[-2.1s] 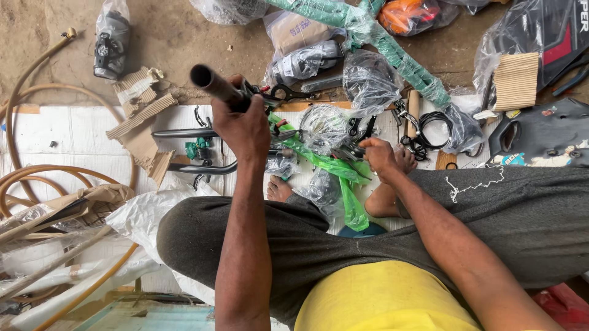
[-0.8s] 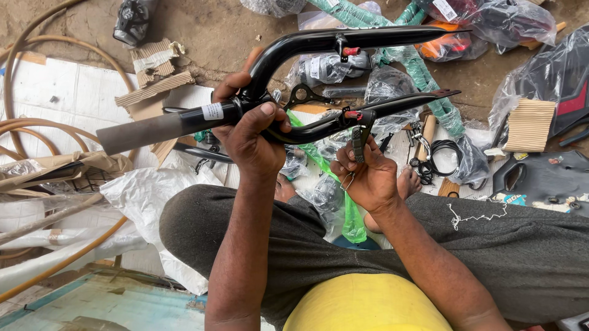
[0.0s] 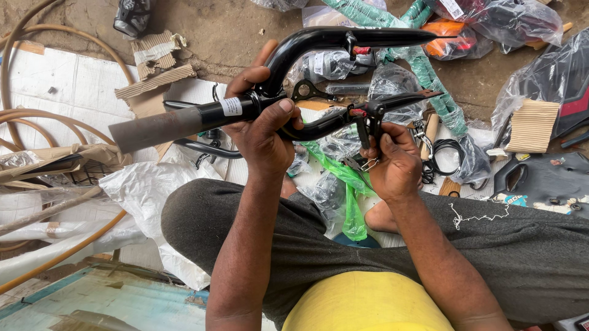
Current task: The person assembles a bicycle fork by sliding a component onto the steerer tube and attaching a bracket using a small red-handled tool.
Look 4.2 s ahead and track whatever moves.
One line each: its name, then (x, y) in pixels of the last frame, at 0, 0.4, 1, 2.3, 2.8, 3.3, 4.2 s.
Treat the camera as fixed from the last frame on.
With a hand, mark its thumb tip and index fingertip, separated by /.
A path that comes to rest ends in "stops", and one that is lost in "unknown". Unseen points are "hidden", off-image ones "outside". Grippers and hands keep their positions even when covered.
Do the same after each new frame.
black bicycle fork: (262, 101) (266, 102) (288, 105) (324, 103) (332, 98) (324, 123) (332, 105)
black brake arm: (370, 131) (375, 137) (363, 139) (336, 147) (363, 136) (334, 154) (324, 150)
black brake arm: (419, 131) (419, 131) (419, 131) (419, 131) (419, 131) (438, 124) (379, 142)
left hand: (289, 103)/(264, 71) (294, 103)/(270, 73) (310, 113)/(292, 81) (342, 101)/(330, 67) (355, 101)/(345, 70) (350, 133)/(348, 104) (356, 113)/(352, 95)
right hand: (389, 135)/(385, 128) (392, 142)/(383, 135) (384, 141)/(379, 134) (349, 154)/(348, 151) (421, 150)/(433, 140) (434, 136)/(435, 129) (381, 155)/(381, 142)

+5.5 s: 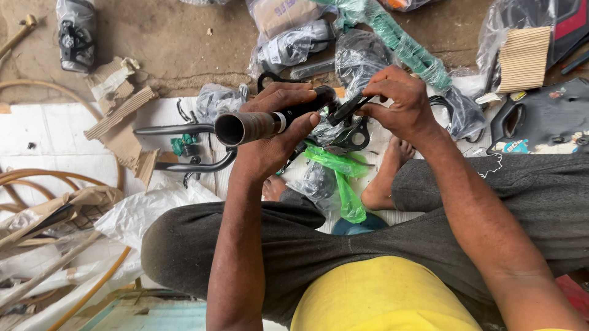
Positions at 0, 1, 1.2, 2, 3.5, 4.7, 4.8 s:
black bicycle fork: (293, 114) (308, 93) (305, 89) (310, 83) (304, 95) (318, 108) (321, 107)
black brake arm: (294, 153) (319, 149) (320, 147) (319, 146) (314, 159) (323, 171) (324, 171)
black brake arm: (348, 109) (385, 95) (386, 93) (387, 87) (388, 101) (391, 124) (396, 122)
left hand: (316, 119)/(312, 96) (334, 84)/(324, 69) (327, 82)/(317, 66) (329, 75)/(317, 61) (326, 90)/(316, 79) (342, 107)/(331, 85) (344, 111)/(334, 94)
right hand: (358, 114)/(366, 91) (430, 145)/(430, 141) (418, 142)/(415, 140) (430, 139)/(427, 135) (422, 142)/(420, 140) (428, 139)/(434, 137) (431, 141)/(438, 138)

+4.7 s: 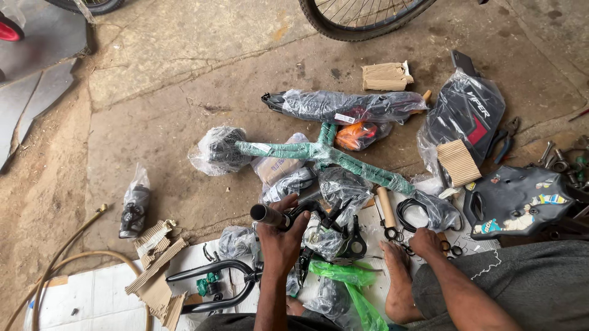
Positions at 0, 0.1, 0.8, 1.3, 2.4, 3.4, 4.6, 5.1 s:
black bicycle fork: (291, 217) (292, 216) (291, 224) (296, 227) (286, 236) (287, 237) (273, 206) (262, 204)
black brake arm: (303, 264) (303, 263) (304, 266) (306, 269) (306, 270) hidden (297, 248) (296, 234)
black brake arm: (333, 216) (334, 214) (335, 219) (324, 219) hidden hidden (305, 199) (277, 181)
small silver bolt: hidden hidden hidden hidden (308, 228) (312, 228) (359, 187) (320, 227)
left hand: (306, 214)/(297, 201) (307, 215)/(300, 206) (305, 216)/(303, 212) (315, 222)/(312, 216) (302, 227)/(302, 223) (306, 234)/(308, 224) (291, 207)/(278, 194) (277, 190)/(265, 188)
right hand: (411, 237)/(416, 234) (414, 238)/(420, 235) (413, 225)/(418, 225) (328, 212)/(327, 208) (310, 235)/(309, 225) (313, 234)/(315, 223) (365, 198)/(364, 186) (326, 229)/(322, 222)

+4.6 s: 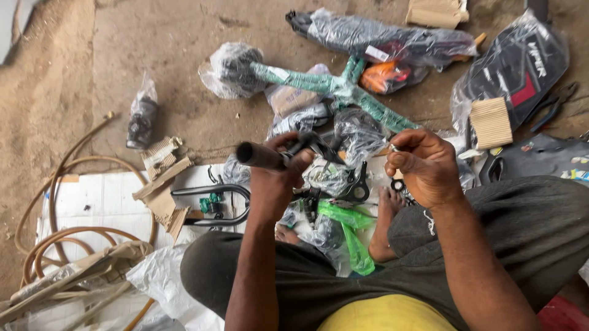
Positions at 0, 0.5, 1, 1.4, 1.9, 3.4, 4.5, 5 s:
black bicycle fork: (290, 154) (278, 150) (273, 156) (272, 158) (272, 160) (284, 161) (287, 162) (290, 163)
black brake arm: (310, 202) (310, 188) (311, 186) (311, 190) (308, 188) (319, 188) (329, 187) (327, 187)
black brake arm: (327, 152) (297, 127) (300, 135) (298, 138) (297, 134) (308, 131) (317, 133) (315, 130)
small silver bolt: (391, 147) (335, 183) (317, 185) (314, 186) (313, 183) hidden hidden hidden
left hand: (310, 159)/(297, 142) (296, 138)/(282, 133) (290, 141)/(277, 133) (288, 142)/(276, 134) (292, 143)/(280, 136) (306, 148)/(291, 137) (308, 147)/(295, 136) (312, 147)/(297, 136)
right hand: (396, 161)/(396, 147) (340, 186)/(337, 179) (323, 187)/(320, 182) (319, 186)/(317, 183) (319, 176)/(327, 195) (322, 180)/(318, 172) (321, 180)/(319, 177) (325, 173)/(320, 171)

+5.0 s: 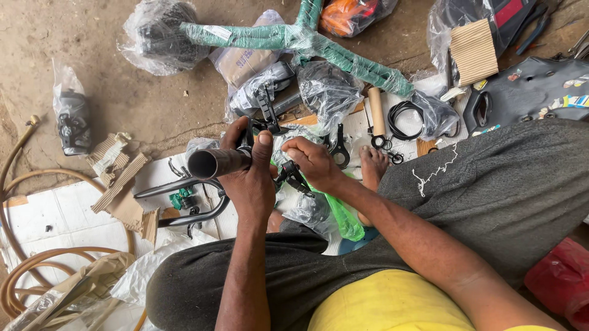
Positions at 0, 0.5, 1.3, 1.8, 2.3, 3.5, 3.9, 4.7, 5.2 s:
black bicycle fork: (244, 158) (244, 157) (231, 149) (231, 142) (223, 142) (230, 149) (239, 149) (239, 151) (239, 155)
black brake arm: (294, 177) (295, 177) (299, 186) (297, 166) (293, 159) (302, 169) (302, 172) (298, 177) (299, 185)
black brake arm: (267, 110) (268, 111) (275, 127) (280, 108) (278, 100) (282, 102) (279, 110) (274, 115) (274, 120)
left hand: (265, 135)/(246, 121) (263, 136)/(246, 122) (249, 126)/(234, 112) (249, 118)/(237, 107) (233, 119)/(221, 106) (247, 125)/(233, 113) (257, 130)/(243, 116) (259, 131)/(243, 119) (260, 141)/(243, 126)
right hand: (294, 149)/(288, 147) (294, 159)/(288, 151) (482, 115)/(477, 114) (362, 162)/(356, 162) (417, 145)/(418, 145) (401, 154)/(402, 152) (444, 153)/(443, 147) (408, 172)/(397, 161) (401, 176)/(404, 168)

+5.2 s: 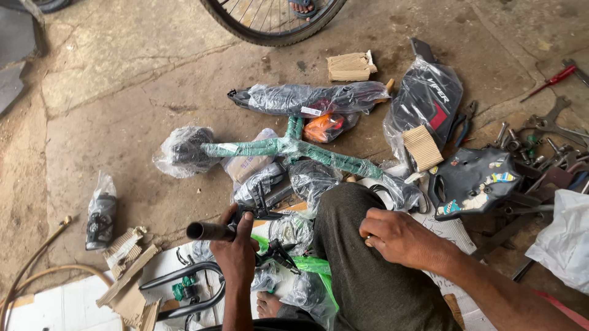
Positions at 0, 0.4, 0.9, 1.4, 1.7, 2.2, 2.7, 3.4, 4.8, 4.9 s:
black bicycle fork: (232, 230) (249, 242) (260, 214) (244, 214) stops
black brake arm: (281, 256) (276, 254) (270, 252) (264, 249) (264, 251) (263, 251) (264, 252) stops
black brake arm: (260, 202) (264, 198) (269, 193) (268, 190) stops
left hand: (249, 217)/(237, 208) (270, 240)/(260, 220) (272, 209)/(260, 197) (263, 204)/(252, 194) stops
right hand: (362, 243)/(363, 236) (303, 208)/(299, 202) (293, 211)/(290, 207) (285, 211)/(282, 209) (286, 201)/(285, 216) (283, 204)/(283, 195) (282, 210)/(284, 193) (280, 216)/(281, 195) (284, 207)/(285, 196) (289, 207)/(288, 203)

